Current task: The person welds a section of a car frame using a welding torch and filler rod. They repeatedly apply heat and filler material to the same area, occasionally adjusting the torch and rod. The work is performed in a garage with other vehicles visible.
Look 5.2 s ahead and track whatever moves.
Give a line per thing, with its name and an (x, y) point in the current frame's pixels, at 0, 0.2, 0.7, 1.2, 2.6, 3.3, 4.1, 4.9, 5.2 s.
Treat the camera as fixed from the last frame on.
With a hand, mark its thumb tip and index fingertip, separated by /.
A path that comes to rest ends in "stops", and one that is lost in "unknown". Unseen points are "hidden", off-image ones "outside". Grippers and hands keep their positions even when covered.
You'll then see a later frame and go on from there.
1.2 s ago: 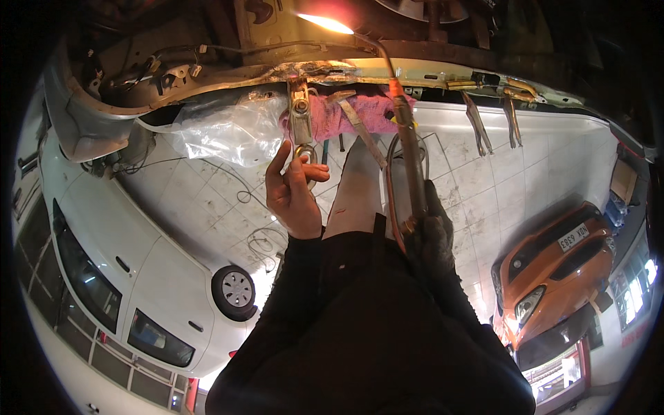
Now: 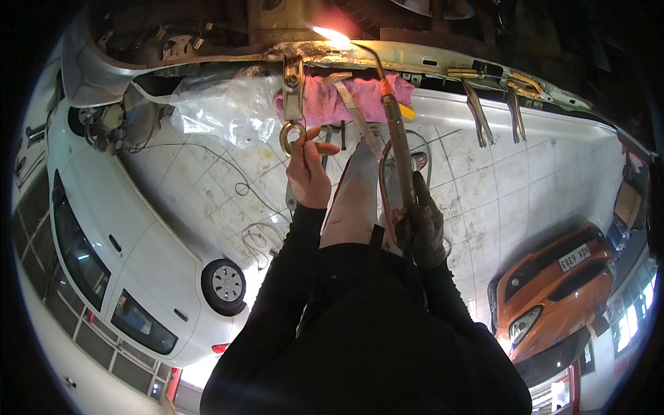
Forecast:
brass gas welding torch: (398, 140) (384, 135) (382, 137) (377, 121) (364, 128) (364, 127) (364, 125) (364, 126) (370, 124)
left hand: (305, 141)/(315, 128) (311, 146)/(316, 131) (301, 142)/(296, 123) (286, 123)/(283, 108) (249, 96)/(253, 95) (248, 97)/(251, 96) stops
right hand: (422, 198)/(410, 177) (411, 194)/(405, 177) (395, 205)/(399, 185) (412, 186)/(397, 172) (397, 188)/(388, 168) (398, 185)/(385, 169) (400, 182)/(388, 167) (398, 187)/(387, 170) (403, 191)/(393, 171)

